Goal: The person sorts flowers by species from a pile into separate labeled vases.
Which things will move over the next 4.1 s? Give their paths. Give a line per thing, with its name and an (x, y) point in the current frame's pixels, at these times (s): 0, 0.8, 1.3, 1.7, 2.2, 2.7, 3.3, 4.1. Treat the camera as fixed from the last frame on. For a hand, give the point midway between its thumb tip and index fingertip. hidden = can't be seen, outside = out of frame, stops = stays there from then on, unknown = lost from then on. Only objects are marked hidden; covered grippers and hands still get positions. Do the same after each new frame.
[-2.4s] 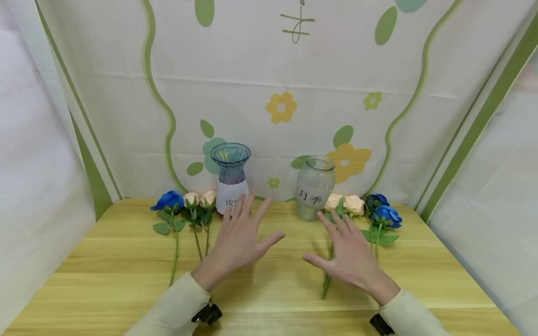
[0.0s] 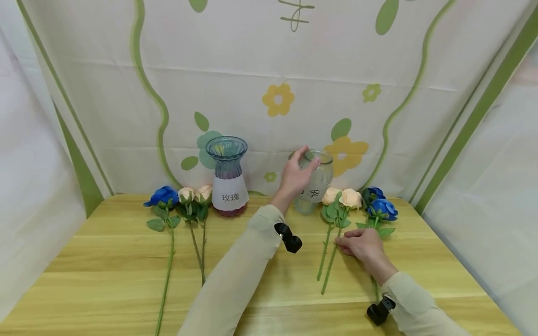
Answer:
peach rose with green stem: (342, 221) (341, 218) (372, 172) (402, 170) (418, 162) (412, 150) (389, 140) (360, 129)
right hand: (341, 240) (342, 236) (356, 194) (375, 178) (393, 159) (374, 150) (352, 146) (332, 150)

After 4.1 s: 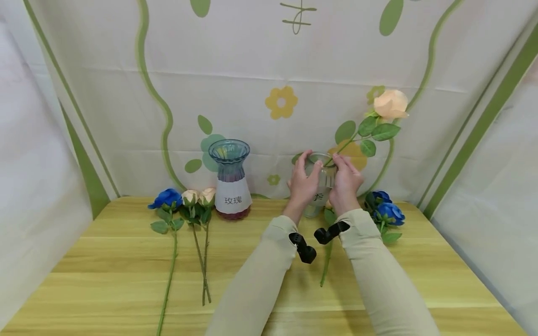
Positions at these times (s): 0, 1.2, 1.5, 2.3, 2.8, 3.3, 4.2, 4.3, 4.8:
peach rose with green stem: (363, 131) (345, 142) stops
peach rose with green stem: (330, 219) (330, 219) (330, 219) (333, 222) (333, 221) (335, 218) (379, 181) (386, 180) (413, 183)
right hand: (335, 152) (352, 195) (348, 219) (333, 238) (334, 239) (335, 234) (369, 194) (373, 191) (394, 179)

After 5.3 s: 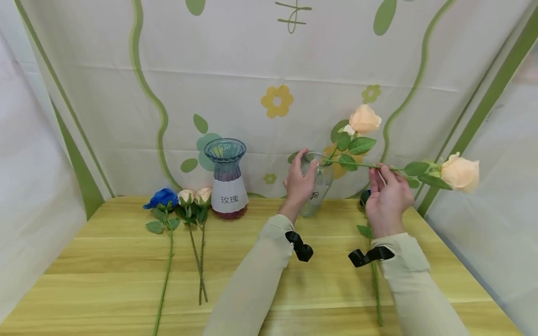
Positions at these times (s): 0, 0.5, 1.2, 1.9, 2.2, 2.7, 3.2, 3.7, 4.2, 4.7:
peach rose with green stem: (413, 172) (399, 155) (366, 140) (348, 144) (328, 157) stops
left hand: (311, 153) (311, 153) (311, 153) (311, 152) (311, 153) (310, 153) (310, 153) (307, 156) (259, 190) (212, 210)
right hand: (389, 165) (371, 153) (343, 150) (335, 156) (340, 167) (339, 177) (334, 179) (335, 179) unknown

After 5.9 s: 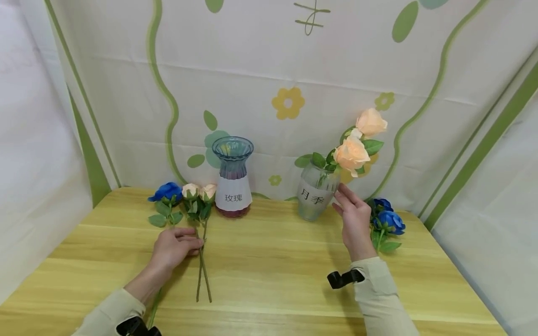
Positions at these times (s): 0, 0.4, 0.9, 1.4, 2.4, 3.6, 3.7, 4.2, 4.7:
peach rose with dark stem: (194, 217) (187, 200) (173, 188) (181, 176) (210, 151) (258, 138) (261, 138) (285, 132) (300, 131)
left hand: (197, 237) (195, 226) (190, 209) (207, 191) (248, 159) (292, 149) (294, 149) (308, 150) (313, 150)

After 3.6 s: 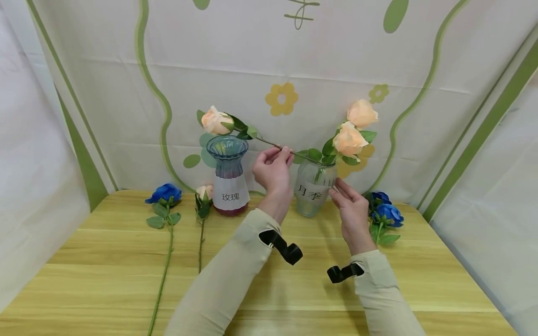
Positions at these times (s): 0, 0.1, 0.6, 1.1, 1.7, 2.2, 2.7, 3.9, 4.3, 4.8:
peach rose with dark stem: (250, 136) (254, 136) (279, 130) (294, 128) (293, 122) (293, 123) (306, 137) (306, 143) stops
left hand: (286, 146) (289, 146) (303, 146) (308, 146) (306, 144) (306, 140) (310, 147) (230, 198) (204, 220) (202, 233)

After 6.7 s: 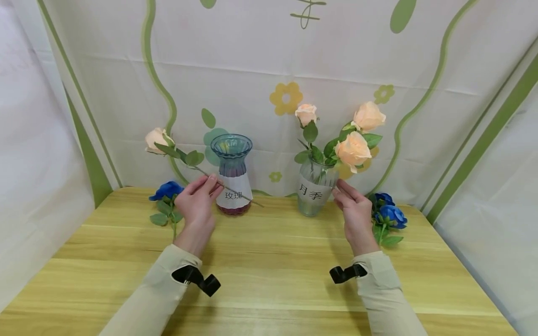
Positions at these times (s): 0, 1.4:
peach rose with dark stem: (190, 163) (239, 137)
left hand: (211, 175) (264, 143)

